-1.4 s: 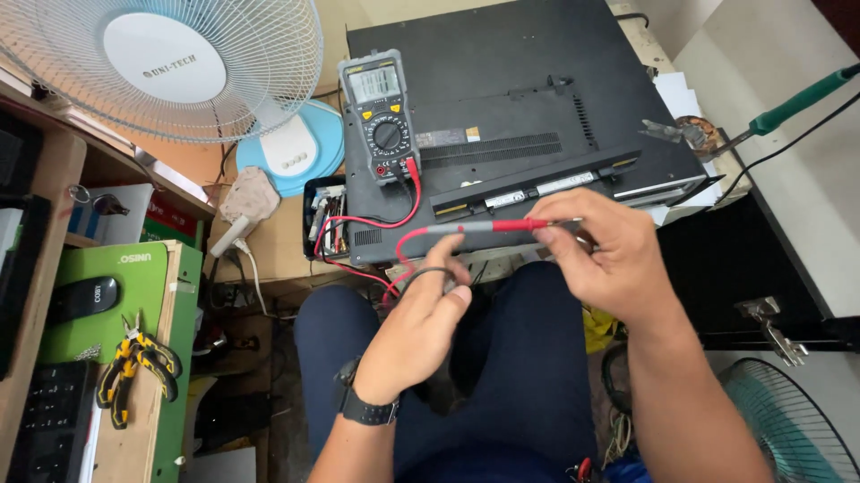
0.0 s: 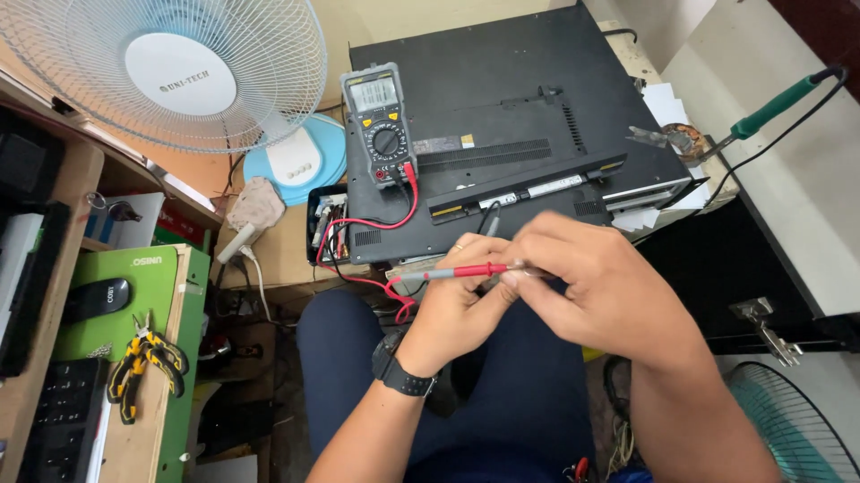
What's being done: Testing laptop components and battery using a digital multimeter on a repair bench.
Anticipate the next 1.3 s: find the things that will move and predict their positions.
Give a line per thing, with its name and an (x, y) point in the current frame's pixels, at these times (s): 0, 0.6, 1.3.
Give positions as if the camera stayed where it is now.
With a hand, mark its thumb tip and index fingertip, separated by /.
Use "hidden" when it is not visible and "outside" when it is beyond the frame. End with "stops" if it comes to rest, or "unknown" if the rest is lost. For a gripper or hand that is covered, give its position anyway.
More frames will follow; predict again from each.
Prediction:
red and gray multimeter probe: (460, 271) (400, 244) (414, 254)
black multimeter probe: (488, 225) (462, 259) (501, 265)
gray metal tweezers: hidden (436, 227) (461, 235)
left hand: (519, 278)/(530, 271) (459, 241)/(486, 248) (491, 254)/(507, 251)
right hand: (519, 275)/(519, 279) (583, 253)/(548, 250) (551, 288)/(561, 242)

